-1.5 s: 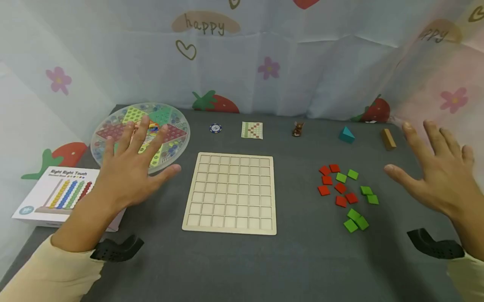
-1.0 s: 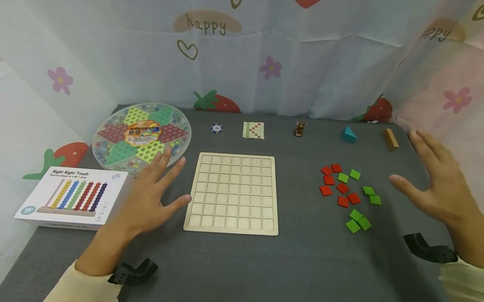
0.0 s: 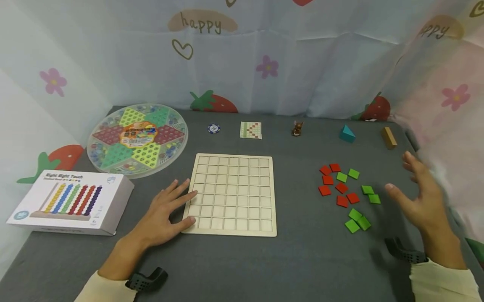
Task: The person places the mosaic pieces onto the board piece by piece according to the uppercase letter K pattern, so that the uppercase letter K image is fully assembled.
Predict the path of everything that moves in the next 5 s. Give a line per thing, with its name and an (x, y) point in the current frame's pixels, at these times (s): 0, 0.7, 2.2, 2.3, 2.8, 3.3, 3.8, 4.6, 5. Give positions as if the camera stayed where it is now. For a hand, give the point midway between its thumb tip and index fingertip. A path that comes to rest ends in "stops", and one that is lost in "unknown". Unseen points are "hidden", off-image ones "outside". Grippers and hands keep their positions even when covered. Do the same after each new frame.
green square mosaic tile: (368, 190) (368, 190) (371, 172) (365, 169) (324, 157) (272, 154) (239, 157) (216, 159) (213, 160)
right hand: (382, 168) (368, 179) (360, 172) (355, 169) (315, 159) (269, 156) (238, 156) (215, 159) (213, 158)

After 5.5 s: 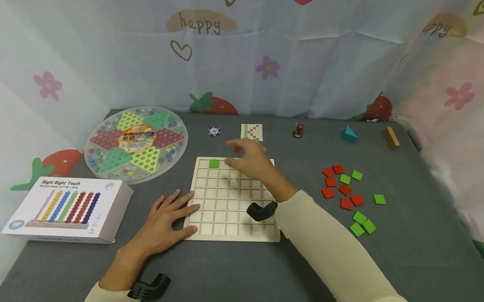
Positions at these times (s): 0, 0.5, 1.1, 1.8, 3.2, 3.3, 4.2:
green square mosaic tile: (380, 199) (380, 199) (380, 199) (380, 199) (398, 176) (397, 174) (334, 159)
right hand: (224, 152) (274, 151) (351, 168) (368, 187) (384, 175) (386, 174) (329, 164)

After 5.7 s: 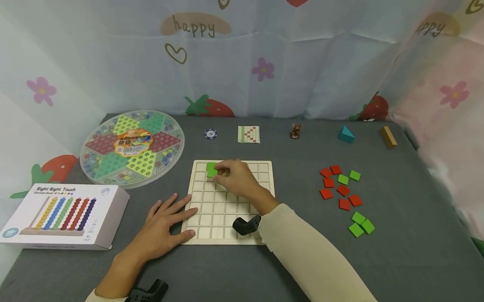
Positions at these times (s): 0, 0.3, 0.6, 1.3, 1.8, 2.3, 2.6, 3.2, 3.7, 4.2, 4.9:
green square mosaic tile: (355, 175) (355, 175) (355, 175) (355, 175) (355, 175) (355, 175) (355, 175) (355, 175) (360, 174) (367, 166) (331, 163)
right hand: (213, 171) (211, 172) (210, 173) (226, 167) (294, 166) (344, 156) (347, 160) (343, 172) (348, 172) (355, 165) (323, 165)

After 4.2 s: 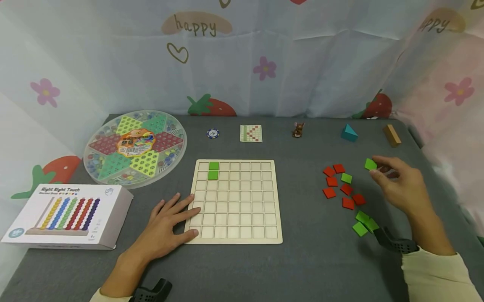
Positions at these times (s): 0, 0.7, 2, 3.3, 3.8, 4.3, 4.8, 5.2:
green square mosaic tile: (371, 164) (334, 162) (219, 181) (212, 185) stops
right hand: (359, 164) (326, 164) (218, 179) (242, 169) (316, 154) (339, 162) (338, 175) (340, 175)

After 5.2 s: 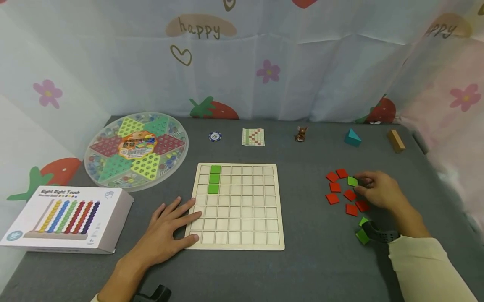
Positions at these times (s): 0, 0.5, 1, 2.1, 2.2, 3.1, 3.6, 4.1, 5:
green square mosaic tile: (352, 181) (359, 177) (350, 170) (253, 184) (246, 186) (214, 196) stops
right hand: (343, 180) (349, 177) (341, 171) (253, 183) (247, 184) (216, 194) (215, 195) (214, 193) (298, 183)

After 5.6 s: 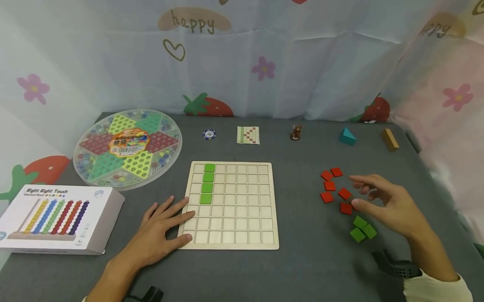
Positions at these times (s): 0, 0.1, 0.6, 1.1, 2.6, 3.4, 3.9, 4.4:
green square mosaic tile: (369, 231) (369, 231) (369, 231) (370, 232) (349, 195) (277, 190) (237, 197) (214, 199)
right hand: (340, 188) (344, 191) (354, 212) (359, 227) (342, 194) (274, 190) (237, 196) (216, 197)

